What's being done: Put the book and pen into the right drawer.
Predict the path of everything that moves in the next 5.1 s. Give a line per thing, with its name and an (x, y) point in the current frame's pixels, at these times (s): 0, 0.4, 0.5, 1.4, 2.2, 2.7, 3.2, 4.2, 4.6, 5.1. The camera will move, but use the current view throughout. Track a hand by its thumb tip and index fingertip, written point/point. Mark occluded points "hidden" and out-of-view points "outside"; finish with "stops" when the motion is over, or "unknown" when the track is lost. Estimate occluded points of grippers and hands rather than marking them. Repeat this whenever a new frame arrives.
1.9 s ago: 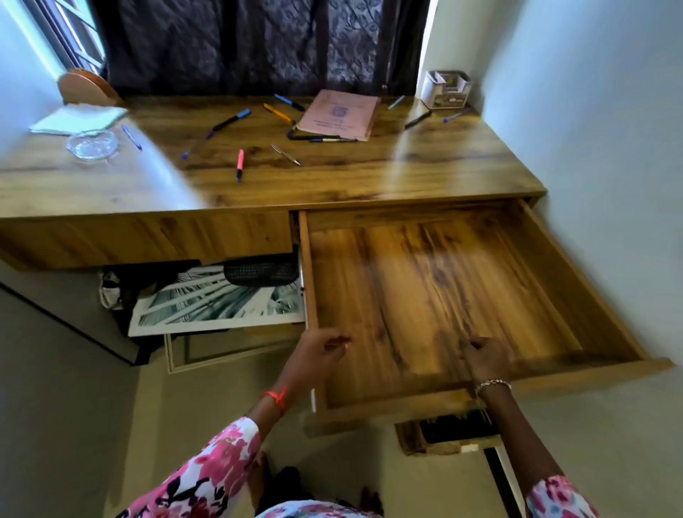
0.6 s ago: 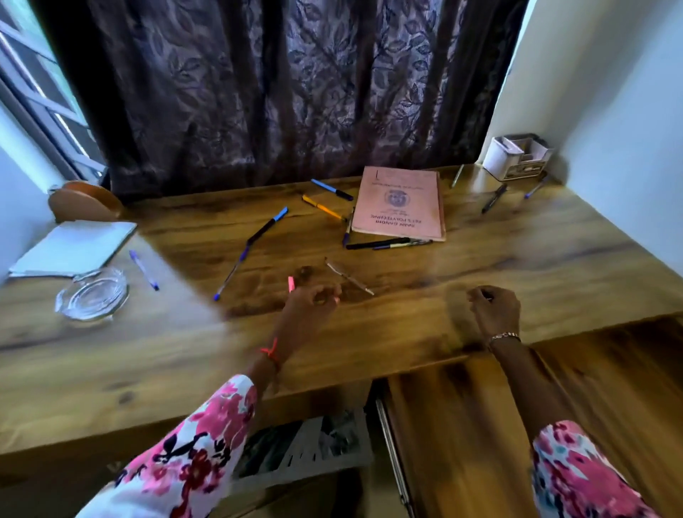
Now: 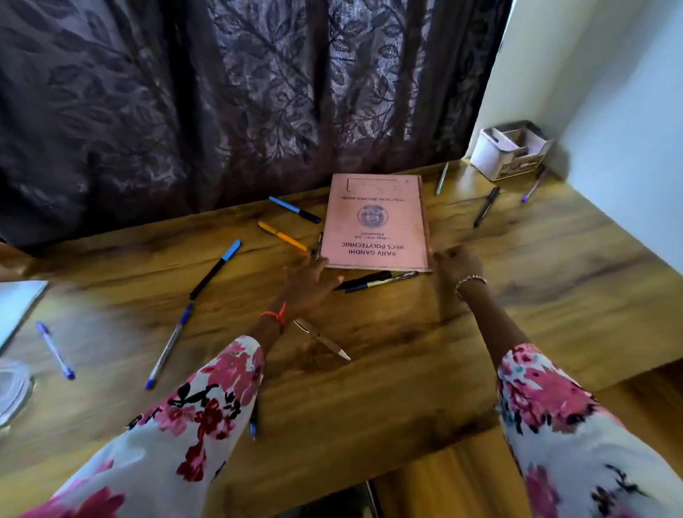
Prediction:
pink record book: (375, 221) (375, 221) (376, 221) (419, 201) (612, 507) (540, 507) (490, 507) (470, 482) stops
pink pen with black grip: (253, 425) (253, 425) (253, 425) (253, 425) (253, 425) (253, 425) (253, 425) (253, 425) (253, 425) (247, 367)
brown pen with metal tip: (322, 340) (322, 340) (322, 340) (322, 340) (322, 340) (322, 340) (322, 340) (322, 340) (299, 323) (311, 340)
left hand: (345, 278)/(328, 257) (346, 269)/(334, 252) (346, 269)/(336, 253) (335, 214)/(336, 225) (535, 460)/(556, 435) unknown
right hand: (437, 252)/(443, 264) (419, 235)/(439, 241) (416, 232)/(438, 239) (461, 246)/(463, 231) outside unknown

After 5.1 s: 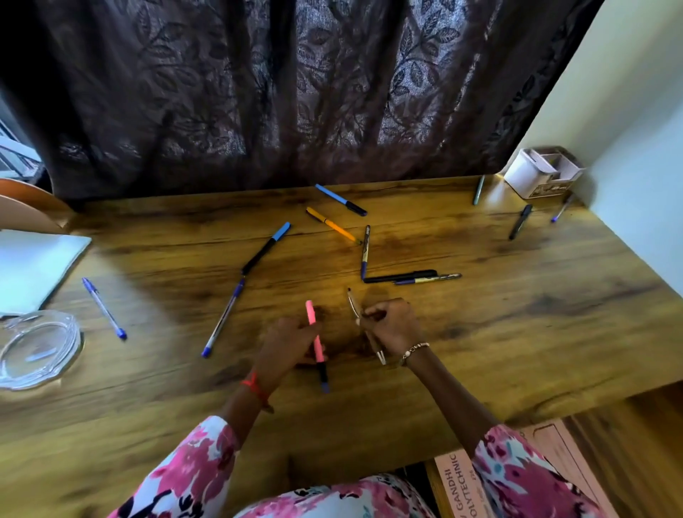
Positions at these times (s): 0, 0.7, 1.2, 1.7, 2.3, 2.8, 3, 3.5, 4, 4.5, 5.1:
pink pen with black grip: (317, 344) (296, 339) (233, 305) (275, 335) (510, 460) outside outside outside outside outside outside
brown pen with metal tip: (365, 326) (292, 310) (227, 298) (275, 312) (482, 427) outside outside outside outside outside outside
slim blue ballpoint pen: (223, 317) (223, 317) (240, 282) (290, 334) (493, 474) outside outside outside stops
long black pen: (400, 277) (391, 278) (398, 289) (402, 294) (547, 474) outside outside outside outside outside outside
blue and silver pen: (428, 279) (429, 279) (450, 294) (421, 346) (505, 496) outside outside outside outside outside outside
left hand: (319, 325)/(318, 336) (313, 320)/(318, 324) (245, 321)/(224, 313) (296, 315)/(291, 339) (508, 469)/(503, 464) outside outside outside outside outside outside
right hand: (358, 319)/(362, 313) (414, 285)/(403, 266) (415, 298)/(406, 278) (404, 321)/(395, 314) (509, 471)/(510, 469) outside outside outside outside outside outside

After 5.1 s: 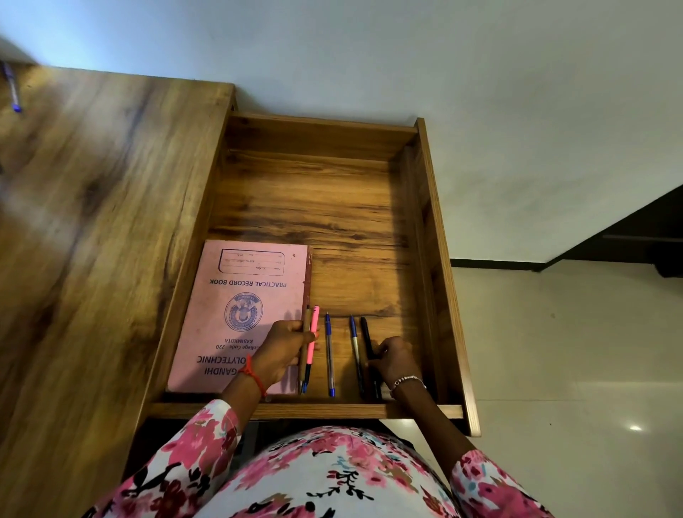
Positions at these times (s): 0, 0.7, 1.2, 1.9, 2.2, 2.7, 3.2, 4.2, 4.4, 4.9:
pink pen with black grip: (311, 348) (320, 340) (347, 333) (394, 359) (395, 349) stops
brown pen with metal tip: (304, 346) (312, 345) (335, 345) (341, 348) (352, 343) (411, 331) (406, 332) hidden hidden hidden
left hand: (315, 336)/(318, 330) (323, 333)/(324, 326) (346, 332)/(349, 328) (348, 334)/(350, 326) (358, 335)/(359, 328) (363, 336)/(362, 329) (345, 327)/(345, 321) outside outside outside
right hand: (367, 366)/(375, 351) (371, 362)/(380, 356) (342, 350)/(344, 349) (396, 357)/(404, 348) (355, 354)/(358, 351) (413, 346)/(415, 346) (408, 351)/(409, 345) (11, 464)/(35, 454) outside outside

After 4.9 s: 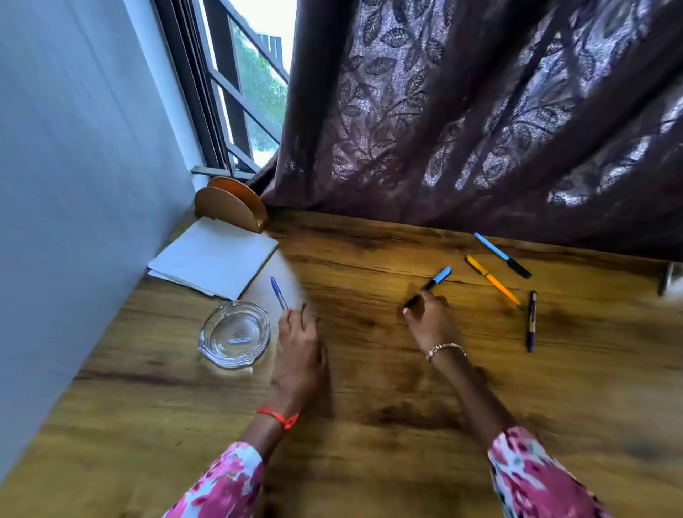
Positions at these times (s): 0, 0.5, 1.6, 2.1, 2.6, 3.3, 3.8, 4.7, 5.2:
black pen with light blue cap: (428, 287) (427, 286) (411, 317) (415, 320) (429, 332) outside outside outside outside
clear pen with blue cap: (282, 299) (317, 291) (412, 327) (416, 330) (427, 342) outside outside outside outside
blue and silver pen: (531, 320) (531, 320) (553, 295) (537, 268) (490, 298) outside outside outside outside
orange pen: (493, 280) (493, 280) (493, 280) (490, 243) (484, 282) outside outside outside outside
light blue pen with black cap: (503, 255) (503, 255) (503, 255) (493, 243) (484, 290) outside outside outside outside
left hand: (318, 336)/(318, 315) (317, 316)/(316, 286) (416, 311)/(425, 304) (421, 315)/(431, 309) (435, 329)/(446, 323) outside outside outside outside
right hand: (406, 305)/(418, 287) (414, 306)/(418, 298) (551, 309)/(560, 309) (494, 255)/(502, 254) (499, 307)/(503, 303) outside outside outside outside

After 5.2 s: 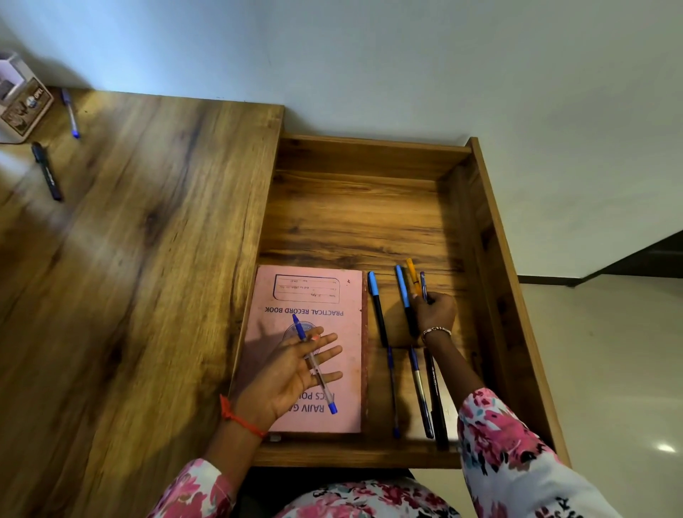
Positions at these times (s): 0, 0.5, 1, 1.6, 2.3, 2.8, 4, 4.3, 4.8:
clear pen with blue cap: (315, 363) (324, 365) (326, 369) (324, 371) (327, 367) (422, 307) hidden hidden hidden
blue and silver pen: (424, 290) (416, 297) (402, 300) (408, 296) (432, 289) stops
clear pen with blue cap: (70, 113) (70, 113) (70, 113) (70, 113) (70, 113) (70, 113) (70, 113) (70, 113) (68, 136)
left hand: (322, 338)/(331, 328) (330, 339)/(339, 329) (332, 342)/(342, 332) (330, 345)/(340, 335) (334, 341)/(344, 330) (354, 324)/(362, 317) (30, 284)/(19, 245) (16, 270)/outside (7, 270)/outside
right hand: (414, 295)/(415, 302) (410, 304)/(411, 306) (404, 304)/(407, 303) (400, 301)/(404, 302) (398, 297)/(400, 293) (416, 299)/(415, 300) (178, 152)/(180, 153) (85, 149)/(80, 131) (66, 142)/(73, 130)

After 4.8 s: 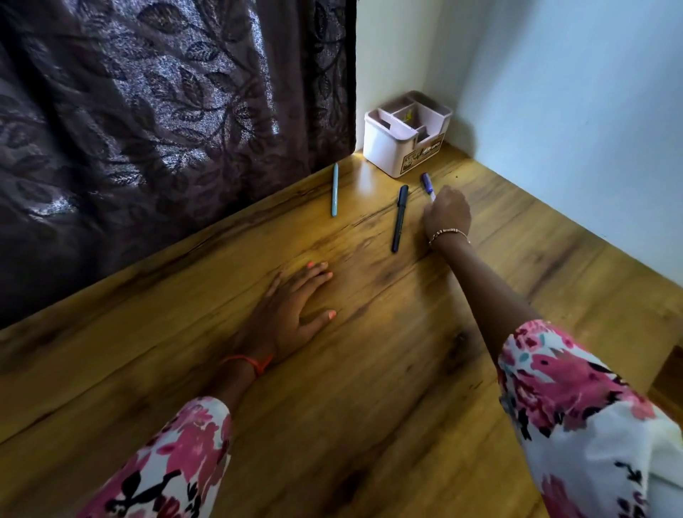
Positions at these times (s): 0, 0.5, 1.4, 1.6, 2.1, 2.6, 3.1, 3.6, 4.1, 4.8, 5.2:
clear pen with blue cap: (430, 191) (428, 185) (345, 222) (412, 308) outside outside outside outside outside stops
black marker: (399, 219) (399, 219) (347, 217) (411, 296) outside outside outside outside outside outside outside
teal pen: (335, 189) (335, 189) (353, 250) (399, 322) outside outside outside outside outside outside outside
left hand: (333, 309)/(333, 266) (335, 309)/(333, 266) (335, 311)/(335, 267) (331, 301)/(329, 270) outside outside outside outside outside outside outside
right hand: (434, 202)/(444, 193) (406, 193)/(424, 195) (338, 235)/(352, 236) (390, 323)/(412, 337) outside outside outside outside outside outside outside

